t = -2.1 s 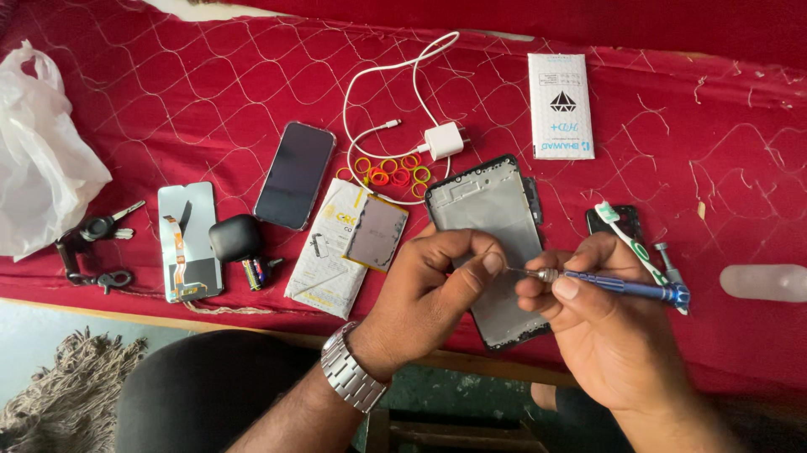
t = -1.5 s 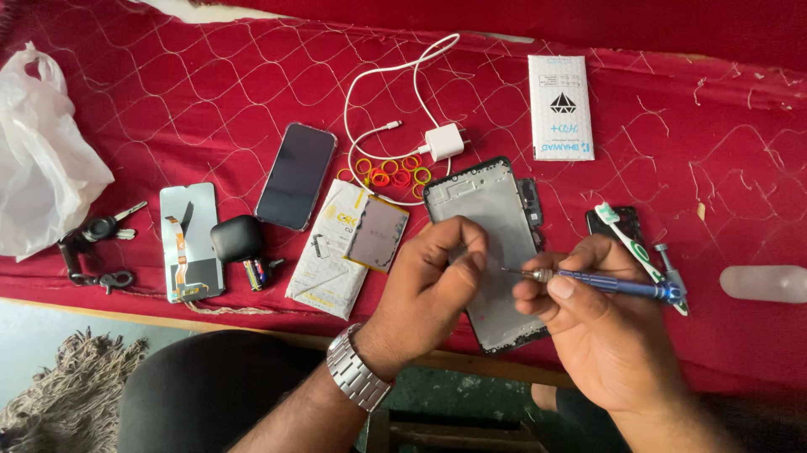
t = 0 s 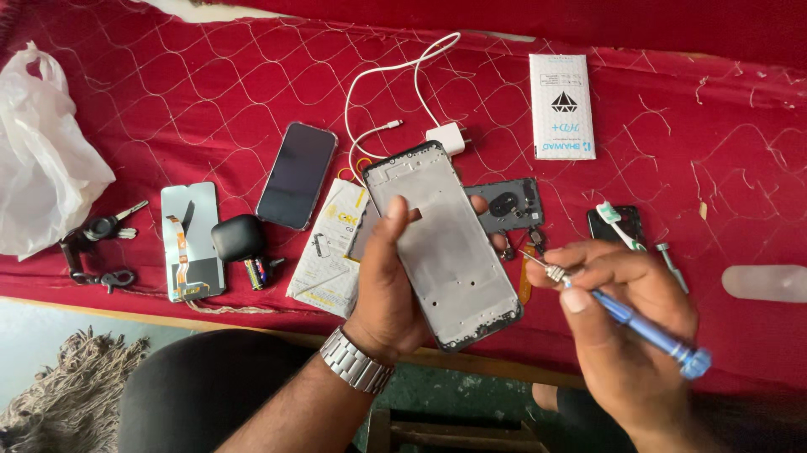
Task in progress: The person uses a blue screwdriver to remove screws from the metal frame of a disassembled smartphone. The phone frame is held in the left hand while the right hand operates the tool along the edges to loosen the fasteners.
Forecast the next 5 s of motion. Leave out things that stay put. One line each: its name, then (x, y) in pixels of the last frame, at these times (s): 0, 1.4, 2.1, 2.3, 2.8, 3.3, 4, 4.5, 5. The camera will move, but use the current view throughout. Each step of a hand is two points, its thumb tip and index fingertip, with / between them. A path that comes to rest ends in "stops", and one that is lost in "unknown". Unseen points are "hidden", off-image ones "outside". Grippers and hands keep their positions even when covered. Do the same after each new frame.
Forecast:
blue precision screwdriver: (623, 315) (564, 334) (565, 342) (562, 339) (571, 337) (646, 337) (583, 361) (568, 359) (579, 363)
left hand: (393, 198)/(459, 182) (371, 230)/(460, 188) (371, 233)/(463, 186) (376, 229)/(465, 186) (369, 223)/(459, 186) (339, 207)/(464, 180) (334, 206)/(462, 178) (341, 209)/(457, 175) (344, 210)/(456, 173)
right hand: (569, 290)/(575, 277) (521, 302)/(562, 302) (522, 306)/(568, 308) (523, 300)/(564, 305) (532, 310)/(568, 299) (590, 298)/(631, 273) (541, 325)/(571, 310) (520, 319)/(567, 315) (527, 317)/(581, 322)

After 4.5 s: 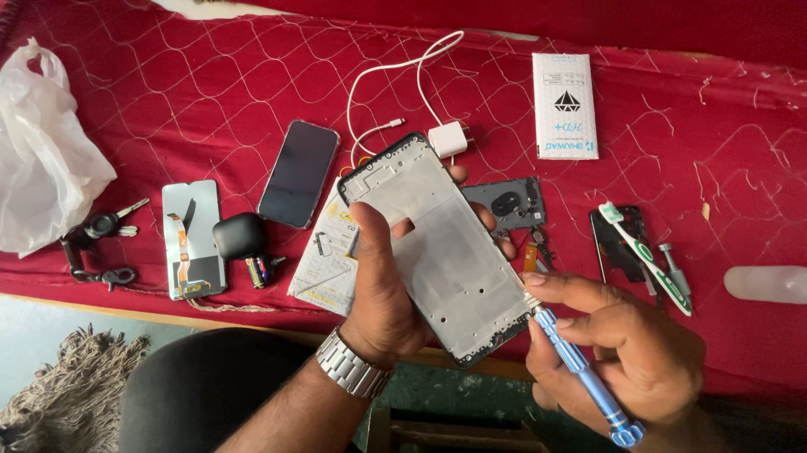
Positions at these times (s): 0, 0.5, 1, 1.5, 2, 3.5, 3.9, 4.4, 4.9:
blue precision screwdriver: (575, 361) (586, 365) (578, 363) (568, 350) (570, 366) (575, 320) (638, 327) (572, 357) (572, 354)
grey metal smartphone frame: (438, 248) (440, 247) (439, 246) (441, 253) (434, 247) (453, 265) (471, 287) (453, 268) (454, 268)
left hand: (348, 208)/(463, 174) (351, 209)/(463, 173) (355, 209)/(462, 173) (368, 222)/(467, 183) (354, 213)/(454, 173) (387, 232)/(482, 201) (390, 222)/(506, 223) (369, 213)/(484, 201) (373, 215)/(484, 202)
right hand: (526, 320)/(575, 317) (533, 318)/(588, 324) (527, 314)/(577, 325) (520, 316)/(570, 313) (516, 314)/(566, 321) (523, 298)/(543, 276) (625, 282)/(609, 244) (532, 326)/(559, 304) (529, 321)/(561, 305)

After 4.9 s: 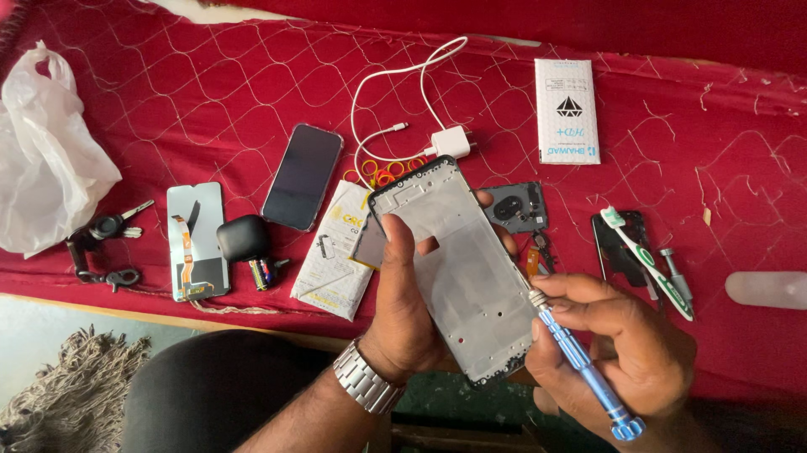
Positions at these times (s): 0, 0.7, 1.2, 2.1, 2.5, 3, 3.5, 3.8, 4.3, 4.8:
blue precision screwdriver: (576, 355) (580, 352) (569, 345) (575, 340) (573, 315) (627, 298) (570, 336) (563, 335) (547, 331) (569, 319)
grey metal smartphone frame: (458, 268) (461, 271) (462, 273) (479, 287) (484, 295) (489, 306) (471, 282) (466, 280) (481, 290) (503, 318)
left hand: (377, 215)/(487, 202) (384, 231)/(484, 206) (399, 246)/(488, 213) (424, 258)/(511, 229) (408, 228)/(514, 234) (414, 206)/(542, 246) (380, 210)/(503, 222) (379, 212)/(500, 221) (406, 227)/(506, 232) (435, 235)/(529, 253)
right hand: (533, 322)/(566, 306) (536, 322)/(574, 311) (528, 323)/(565, 309) (533, 310)/(574, 299) (514, 305)/(553, 283) (595, 276)/(634, 242) (534, 325)/(556, 299) (530, 327)/(556, 303) (521, 314)/(539, 296) (545, 294)/(562, 280)

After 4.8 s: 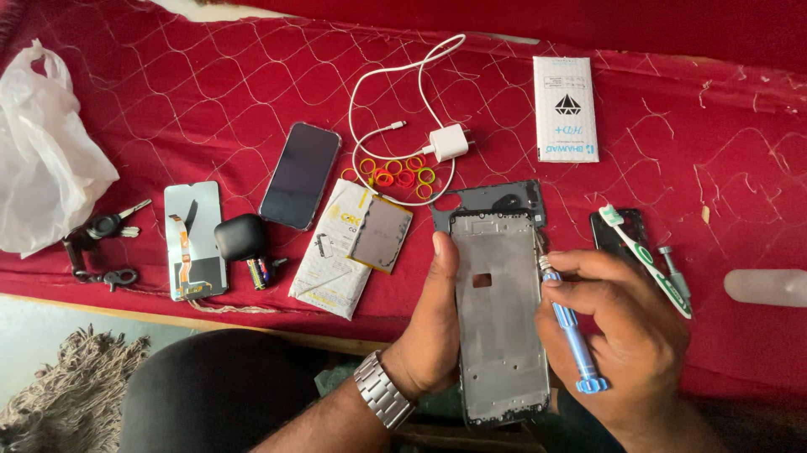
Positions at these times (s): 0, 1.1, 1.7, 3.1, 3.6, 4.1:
blue precision screwdriver: (566, 318) (665, 305) (579, 335) (554, 328) (572, 334) (559, 333)
grey metal smartphone frame: (501, 317) (499, 319) (477, 307) (485, 319) stops
left hand: (433, 235)/(526, 253) (437, 229)/(543, 268) (414, 223)/(517, 228) (413, 228)/(515, 239) stops
right hand: (542, 293)/(560, 279) (631, 237)/(600, 248) (533, 308)/(560, 290) (520, 304)/(549, 291) (526, 305)/(564, 294) (516, 299)/(558, 292)

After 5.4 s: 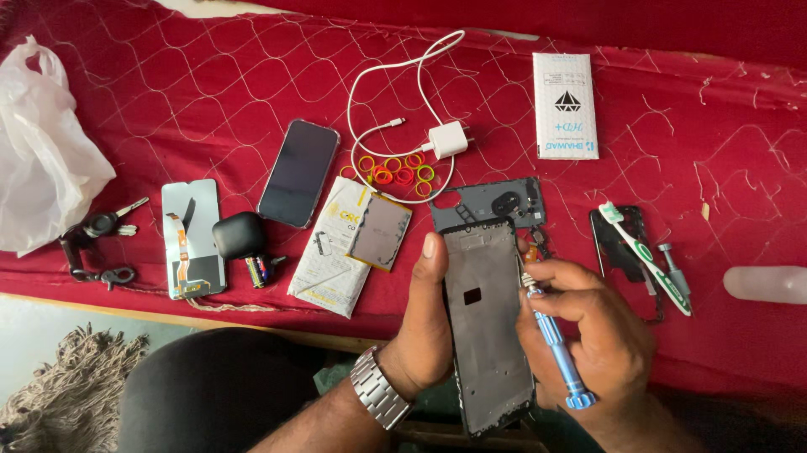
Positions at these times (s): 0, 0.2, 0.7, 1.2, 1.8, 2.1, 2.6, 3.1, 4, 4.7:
blue precision screwdriver: (550, 331) (551, 340) (573, 342) (608, 326) (592, 305) (647, 289) (571, 300) (609, 290) (631, 291) (558, 321)
grey metal smartphone frame: (488, 326) (484, 323) (486, 329) (493, 334) (497, 348) (494, 345) (499, 331) (485, 341) (483, 344) (499, 333)
left hand: (423, 235)/(512, 244) (414, 236)/(497, 240) (415, 230)/(516, 244) (432, 228)/(525, 252) (464, 244)/(534, 251) (451, 230)/(538, 238) (505, 298)/(531, 250) (443, 234)/(530, 276) (450, 220)/(548, 246) (418, 221)/(507, 234)
right hand: (520, 302)/(545, 296) (515, 306)/(548, 302) (525, 308)/(566, 301) (567, 289)/(603, 268) (548, 274)/(576, 246) (658, 243)/(607, 237) (538, 272)/(550, 269) (570, 256)/(559, 249) (606, 262)/(647, 237) (526, 309)/(565, 298)

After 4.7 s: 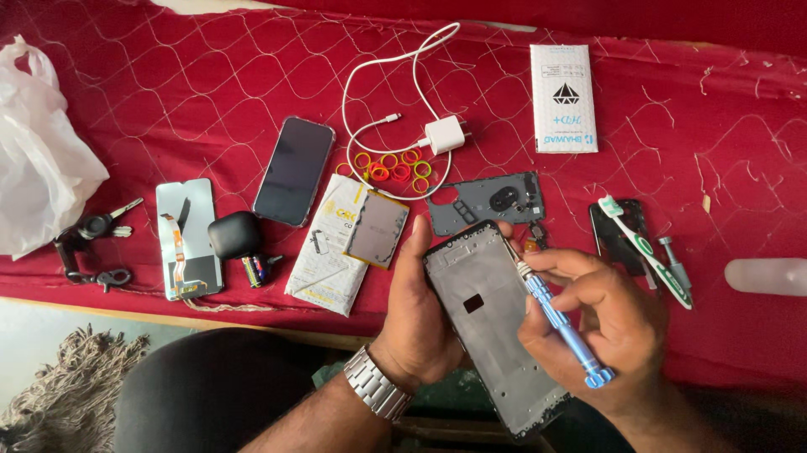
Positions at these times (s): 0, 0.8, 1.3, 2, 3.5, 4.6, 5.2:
blue precision screwdriver: (556, 316) (537, 320) (538, 322) (544, 334) stops
left hand: (413, 217)/(504, 228) (427, 228)/(495, 233) (425, 224)/(497, 232) (415, 224)/(494, 231) (436, 236)/(504, 242) (435, 235)/(505, 242) (426, 228)/(501, 237)
right hand: (523, 304)/(562, 293) (509, 298)/(548, 307) (505, 297)/(554, 304) (506, 304)/(558, 316) (506, 296)/(554, 311) (512, 300)/(560, 312) (514, 298)/(552, 304)

